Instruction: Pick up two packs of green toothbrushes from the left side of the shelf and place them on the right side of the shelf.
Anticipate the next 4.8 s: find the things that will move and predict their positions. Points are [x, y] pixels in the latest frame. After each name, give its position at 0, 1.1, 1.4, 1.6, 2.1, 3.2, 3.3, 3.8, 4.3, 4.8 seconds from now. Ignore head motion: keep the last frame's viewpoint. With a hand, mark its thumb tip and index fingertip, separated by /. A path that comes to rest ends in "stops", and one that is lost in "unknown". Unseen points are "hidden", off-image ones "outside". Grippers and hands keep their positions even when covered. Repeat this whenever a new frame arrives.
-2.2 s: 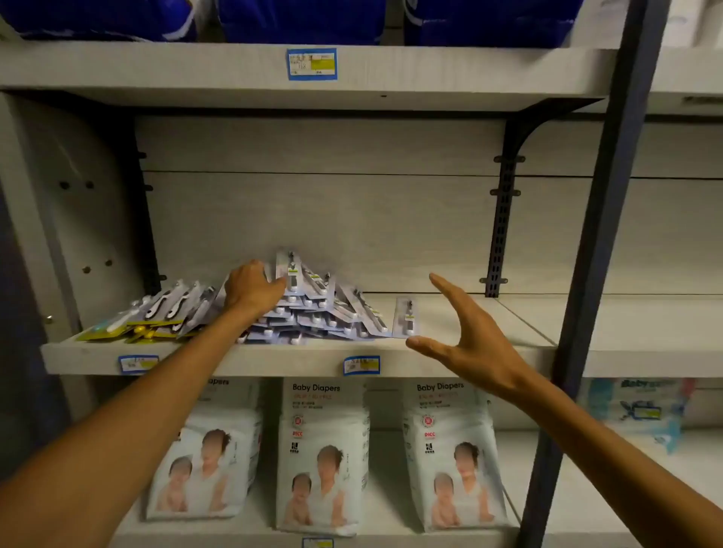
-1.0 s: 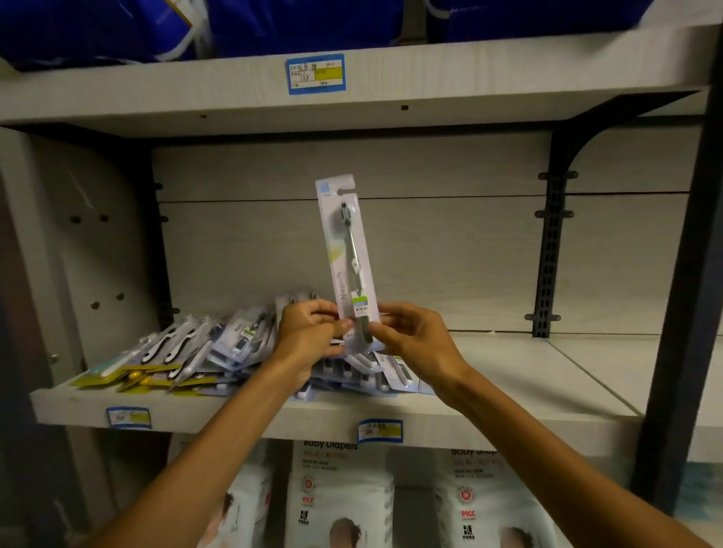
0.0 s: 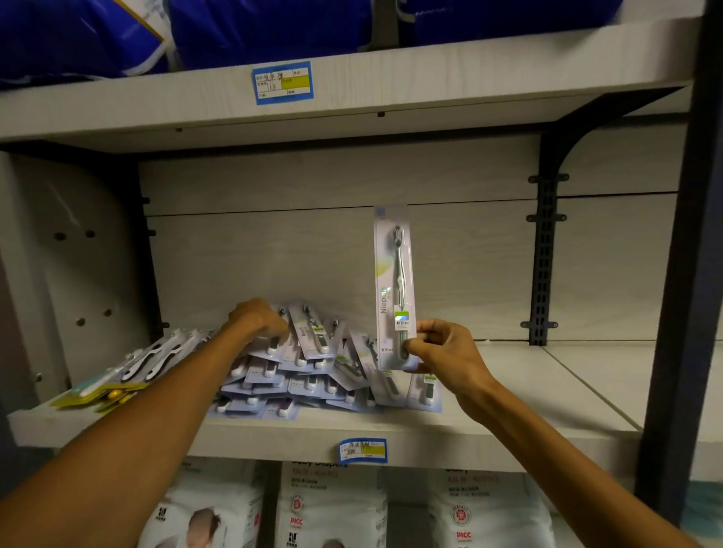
green toothbrush pack: [395, 288] [481, 265] [551, 255] [627, 251] outside outside outside outside outside outside
green toothbrush pack: [277, 333] [387, 275] [447, 256] [516, 250] outside outside outside outside outside outside
left hand: [283, 346]/[270, 338] [392, 329]/[378, 304] [451, 321]/[434, 291] [507, 324]/[489, 290] outside outside outside outside outside outside
right hand: [404, 344]/[404, 337] [471, 332]/[483, 317] [542, 334]/[557, 315] [618, 346]/[632, 322] outside outside outside outside outside outside

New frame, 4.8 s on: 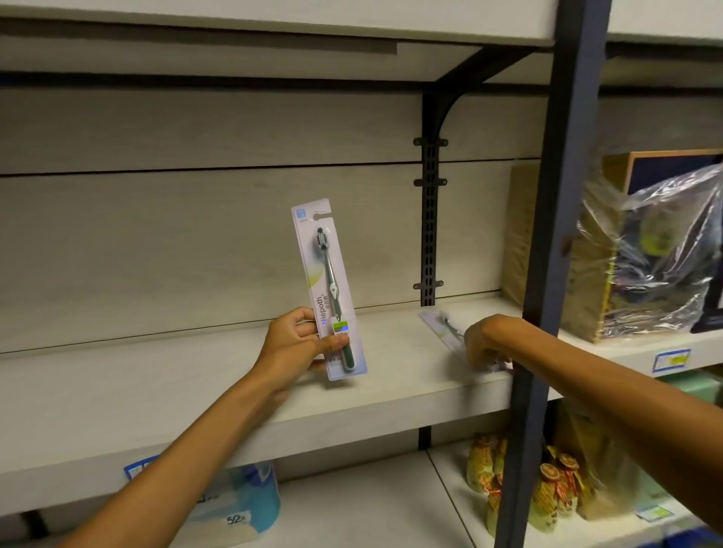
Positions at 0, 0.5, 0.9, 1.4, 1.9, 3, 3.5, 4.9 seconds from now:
green toothbrush pack: [454, 336] [450, 336] [467, 343] [467, 343] [467, 343] hidden hidden hidden
green toothbrush pack: [329, 289] [358, 296] [395, 310] [430, 337] [450, 346] hidden outside hidden
left hand: [346, 338]/[334, 321] [370, 341]/[358, 324] [405, 343]/[391, 324] [435, 352]/[434, 342] [462, 361]/[438, 363] [198, 315]/[154, 219] outside outside
right hand: [478, 365]/[479, 347] [477, 364]/[478, 349] [456, 304]/[465, 294] [465, 247]/[472, 205] [486, 242]/[475, 213] [215, 297]/[260, 206] outside outside

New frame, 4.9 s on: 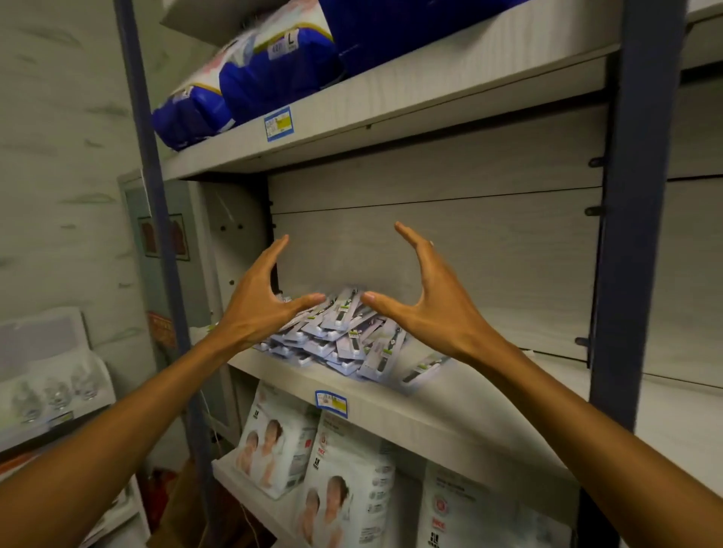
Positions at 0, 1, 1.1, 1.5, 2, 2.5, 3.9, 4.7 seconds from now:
green toothbrush pack: [342, 308] [328, 300] [327, 299] [327, 297] [323, 254] [372, 252] [469, 265] [496, 251]
green toothbrush pack: [383, 349] [383, 349] [383, 349] [383, 349] [383, 349] [383, 349] [393, 321] [406, 259]
left hand: [324, 295]/[287, 235] [350, 307]/[324, 314] [352, 305]/[326, 312] [350, 302]/[322, 304] [334, 269]/[327, 269] [375, 296]/[364, 269] [404, 323]/[391, 321] [413, 290]/[403, 258]
right hand: [361, 292]/[400, 221] [342, 293]/[380, 248] [340, 296]/[378, 252] [348, 296]/[381, 262] [353, 278]/[374, 263] [366, 280]/[373, 276] [461, 291]/[472, 276] [474, 290]/[489, 269]

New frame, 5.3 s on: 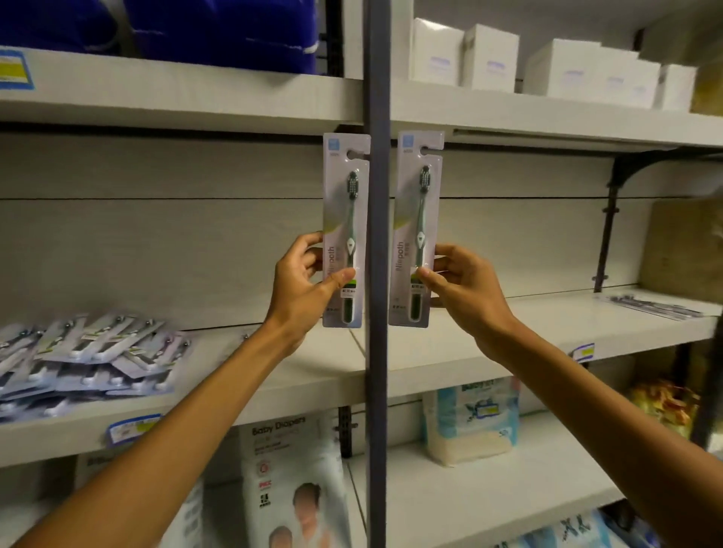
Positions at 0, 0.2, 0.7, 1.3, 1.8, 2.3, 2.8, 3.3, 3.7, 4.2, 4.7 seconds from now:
green toothbrush pack: [416, 229] [502, 243] [674, 286] [666, 275] [670, 252] [655, 279] [648, 301] [647, 308] [653, 307] stops
green toothbrush pack: [346, 230] [435, 247] [595, 281] [626, 278] [636, 255] [649, 264] [647, 272] [636, 276] [634, 269] [630, 275] [632, 299]
left hand: [354, 271]/[335, 235] [432, 287]/[411, 249] [584, 315]/[557, 281] [621, 302]/[603, 279] [630, 279]/[616, 259] [643, 285]/[625, 268] [641, 291]/[627, 275] [630, 293]/[616, 278] [629, 286]/[614, 272] [628, 282]/[607, 275] [631, 303]/[615, 297]
right hand: [419, 265]/[423, 250] [505, 279]/[503, 263] [677, 318]/[670, 301] [674, 299]/[666, 287] [677, 269]/[671, 263] [661, 285]/[659, 283] [650, 301]/[646, 296] [647, 308]/[634, 308] [647, 294]/[630, 285] [663, 269]/[664, 251] [669, 269]/[668, 252]

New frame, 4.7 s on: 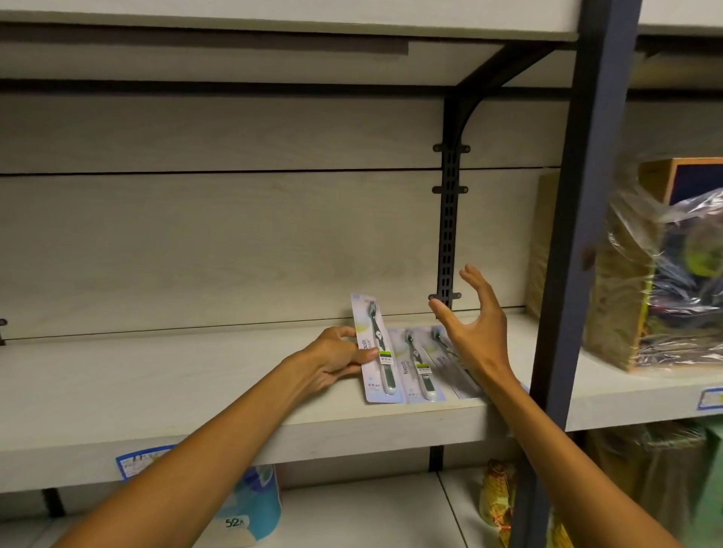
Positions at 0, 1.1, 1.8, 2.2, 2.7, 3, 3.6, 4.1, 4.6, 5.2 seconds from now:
green toothbrush pack: [376, 348] [399, 366] [398, 361] [398, 361] [398, 361] [398, 361] [398, 361] [398, 361] hidden hidden
left hand: [378, 354]/[372, 339] [393, 377]/[388, 354] [381, 349]/[362, 308] [366, 345]/[337, 290] [348, 350]/[318, 287] [331, 347]/[296, 281] [41, 383]/[2, 269] outside outside outside
right hand: [433, 299]/[460, 266] [430, 305]/[451, 272] [428, 308]/[451, 274] [428, 308]/[450, 275] [427, 308]/[452, 275] [425, 304]/[449, 271] [190, 315]/[239, 256] outside outside outside

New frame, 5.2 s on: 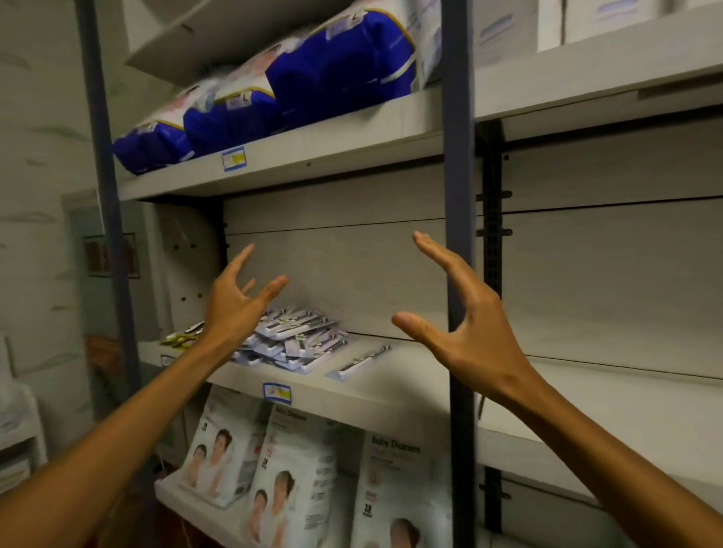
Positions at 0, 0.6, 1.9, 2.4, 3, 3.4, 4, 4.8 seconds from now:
green toothbrush pack: hidden [269, 314] [299, 280] [340, 298] [354, 300] [360, 303] [364, 304] [398, 295]
green toothbrush pack: hidden hidden hidden hidden [281, 320] [279, 317] [308, 280] [337, 260]
left hand: [285, 278]/[252, 243] [276, 318]/[265, 318] [292, 313]/[284, 302] [295, 306]/[294, 303] [291, 326]/[278, 327] [288, 324]/[274, 325] [299, 305]/[291, 305] [343, 309]/[329, 275]
right hand: [394, 312]/[418, 233] [304, 318]/[343, 282] [300, 302]/[323, 292] [331, 309]/[342, 299] [348, 314]/[354, 299] [352, 318]/[362, 301] [356, 320]/[365, 304] [391, 324]/[400, 302]

